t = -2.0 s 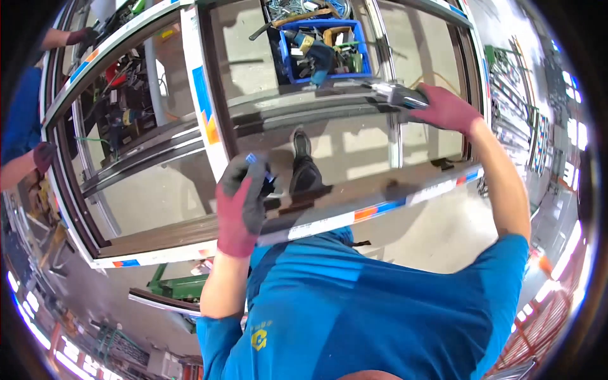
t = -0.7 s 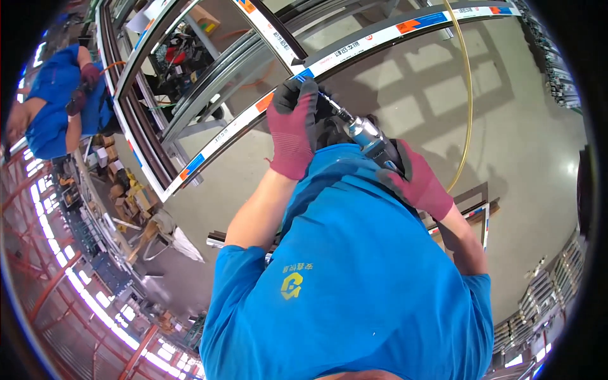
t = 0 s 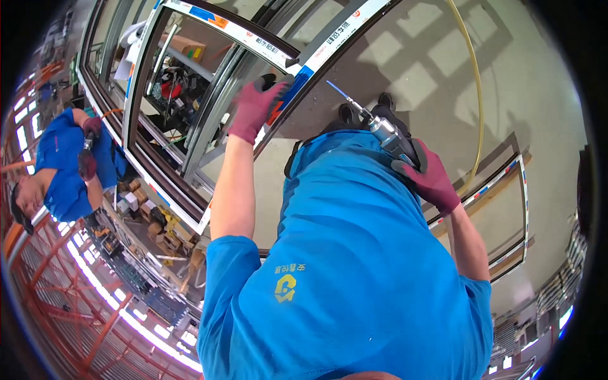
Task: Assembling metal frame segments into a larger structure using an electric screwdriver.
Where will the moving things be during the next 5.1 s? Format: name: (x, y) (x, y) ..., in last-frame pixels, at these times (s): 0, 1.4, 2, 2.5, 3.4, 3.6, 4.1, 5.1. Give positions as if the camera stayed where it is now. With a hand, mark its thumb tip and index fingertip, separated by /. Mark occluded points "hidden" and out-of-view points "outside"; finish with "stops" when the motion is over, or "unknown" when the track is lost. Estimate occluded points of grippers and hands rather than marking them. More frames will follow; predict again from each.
silver and black power screwdriver: (389, 136) (364, 134) (363, 134) (362, 131) (364, 125) (378, 136) (367, 144) (370, 136)
long bluish screw: (335, 88) (322, 86) (322, 87) (325, 88) hidden hidden hidden hidden
long bluish screw: hidden hidden hidden hidden hidden hidden (305, 102) (324, 91)
left hand: (275, 82)/(271, 77) (276, 64)/(282, 63) (279, 63)/(285, 63) (277, 64)/(284, 65) (268, 65)/(278, 66) (250, 83)/(251, 70) (299, 108)/(303, 98) (337, 117)/(336, 98)
right hand: (399, 167)/(405, 146) (368, 162)/(383, 135) (366, 162)/(382, 135) (365, 158)/(381, 134) (365, 153)/(381, 130) (383, 165)/(403, 137) (374, 179)/(392, 144) (374, 165)/(393, 138)

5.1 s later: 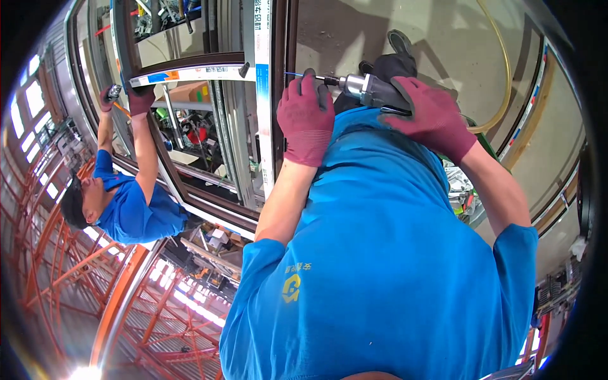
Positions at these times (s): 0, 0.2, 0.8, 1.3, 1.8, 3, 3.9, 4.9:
silver and black power screwdriver: (371, 91) (367, 90) (366, 87) (358, 84) (358, 84) (388, 83) outside outside
left hand: (327, 91)/(313, 73) (323, 89)/(308, 70) (322, 87)/(307, 71) (319, 89)/(305, 73) (251, 73)/(261, 76) (267, 66)/(269, 60) (281, 73)/(273, 84) (272, 62)/(269, 88)
right hand: (391, 121)/(397, 79) (384, 117)/(393, 77) (384, 118)/(390, 77) (378, 112)/(384, 70) (374, 112)/(381, 70) (420, 116)/(410, 64) outside unknown

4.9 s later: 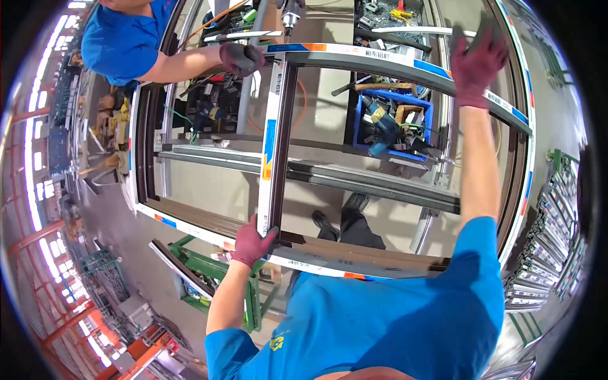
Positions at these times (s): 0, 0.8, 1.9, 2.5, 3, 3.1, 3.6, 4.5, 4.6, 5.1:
long gray metal strip: hidden hidden (292, 250) (252, 264) (239, 257) (245, 256) (256, 239) (251, 245) (256, 241) (260, 240)
left hand: (276, 231)/(257, 217) (337, 252)/(327, 246) (303, 255)/(310, 256) (241, 256)/(255, 260) (242, 255)/(256, 261) (246, 252)/(259, 257) (257, 233)/(268, 239) (248, 237)/(259, 241) (250, 231)/(263, 232) (266, 237)/(263, 227)
right hand: (456, 27)/(483, 20) (421, 89)/(420, 76) (360, 263)/(359, 240) (352, 255)/(361, 241) (356, 247)/(368, 244) (354, 249)/(366, 247) (361, 234)/(371, 231) (350, 223)/(353, 214) (347, 230)/(352, 221) (332, 241)/(346, 234)

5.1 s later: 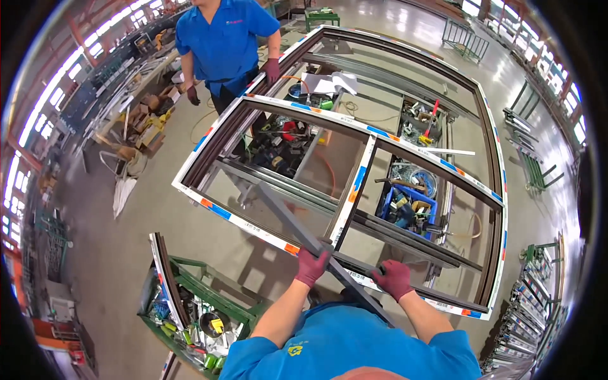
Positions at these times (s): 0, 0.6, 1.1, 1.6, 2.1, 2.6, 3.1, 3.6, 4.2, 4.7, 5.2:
large metal window frame with crossbars: (366, 128) (366, 128) (366, 128) (366, 128) (366, 128) (366, 128) (366, 128) (366, 128) (453, 173) (512, 214) (511, 248)
long gray metal strip: (321, 255) (316, 264) (316, 270) (337, 246) (362, 228) (430, 226) (336, 184) (381, 198) (370, 198) (370, 198) hidden
long gray metal strip: (404, 283) (399, 284) (418, 282) (380, 258) (367, 227) (432, 228) (338, 183) (382, 198) (372, 198) (372, 198) hidden
left hand: (331, 251)/(328, 243) (313, 254)/(308, 246) (300, 245)/(302, 237) (344, 240)/(350, 236) (360, 217)/(361, 213) (349, 251)/(336, 227) (332, 254)/(322, 240) (333, 247)/(323, 238) (380, 283)/(375, 264) (482, 313)/(470, 303) (450, 351)/(447, 348)
right hand: (372, 274)/(382, 271) (373, 277)/(381, 273) (398, 280)/(408, 275) (361, 253)/(367, 241) (443, 297)/(449, 270) (471, 284)/(474, 265) (355, 205)/(355, 200) (388, 214)/(389, 202) (488, 281)/(495, 276) (483, 282)/(487, 277) (480, 300)/(481, 284)

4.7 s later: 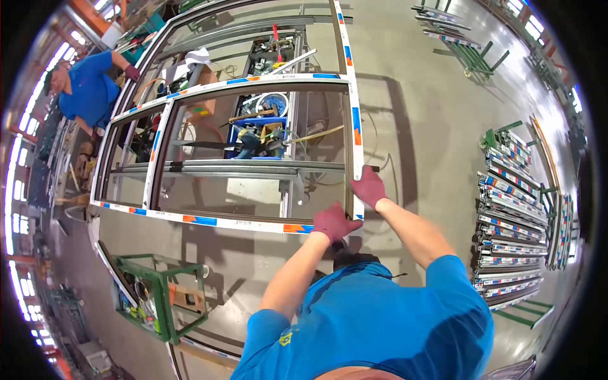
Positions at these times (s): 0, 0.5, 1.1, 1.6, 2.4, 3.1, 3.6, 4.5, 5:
large metal window frame with crossbars: (233, 85) (207, 123) (184, 225) (173, 309) outside outside outside outside outside
left hand: (360, 224)/(339, 213) (332, 282)/(323, 277) (314, 357)/(306, 354) (351, 353)/(344, 369) (407, 358)/(410, 354) outside outside outside outside
right hand: (352, 181)/(364, 174) (347, 207)/(347, 185) (330, 192)/(318, 187) (296, 290)/(283, 283) outside outside outside outside outside

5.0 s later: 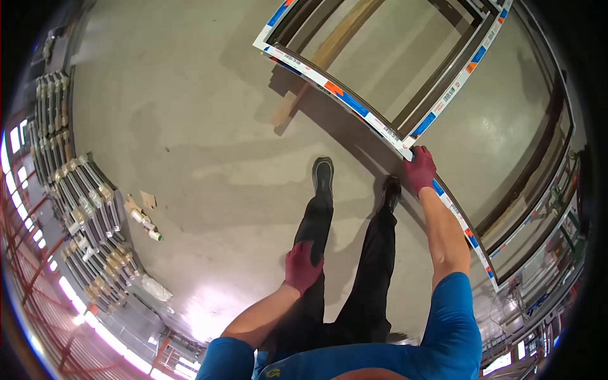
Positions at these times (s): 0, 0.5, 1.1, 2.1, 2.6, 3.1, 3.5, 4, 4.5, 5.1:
large metal window frame with crossbars: (473, 65) (467, 74) (502, 137) (515, 178) (513, 179) (532, 185) stops
left hand: (321, 257)/(312, 243) (320, 257)/(311, 241) (306, 239)/(303, 217) (465, 233)/(481, 218) (456, 214)/(464, 207) (444, 228)/(452, 209) (467, 265)/(466, 257) (462, 334)/(461, 325) (480, 323)/(478, 320) (510, 335)/(510, 333)
right hand: (406, 158)/(412, 151) (407, 156)/(413, 148) (380, 291)/(390, 282) (322, 331)/(316, 328) (353, 335)/(347, 331) (372, 339)/(366, 335) (351, 343)/(347, 339) (434, 356)/(434, 351) (407, 345)/(403, 343) (448, 348)/(447, 347)

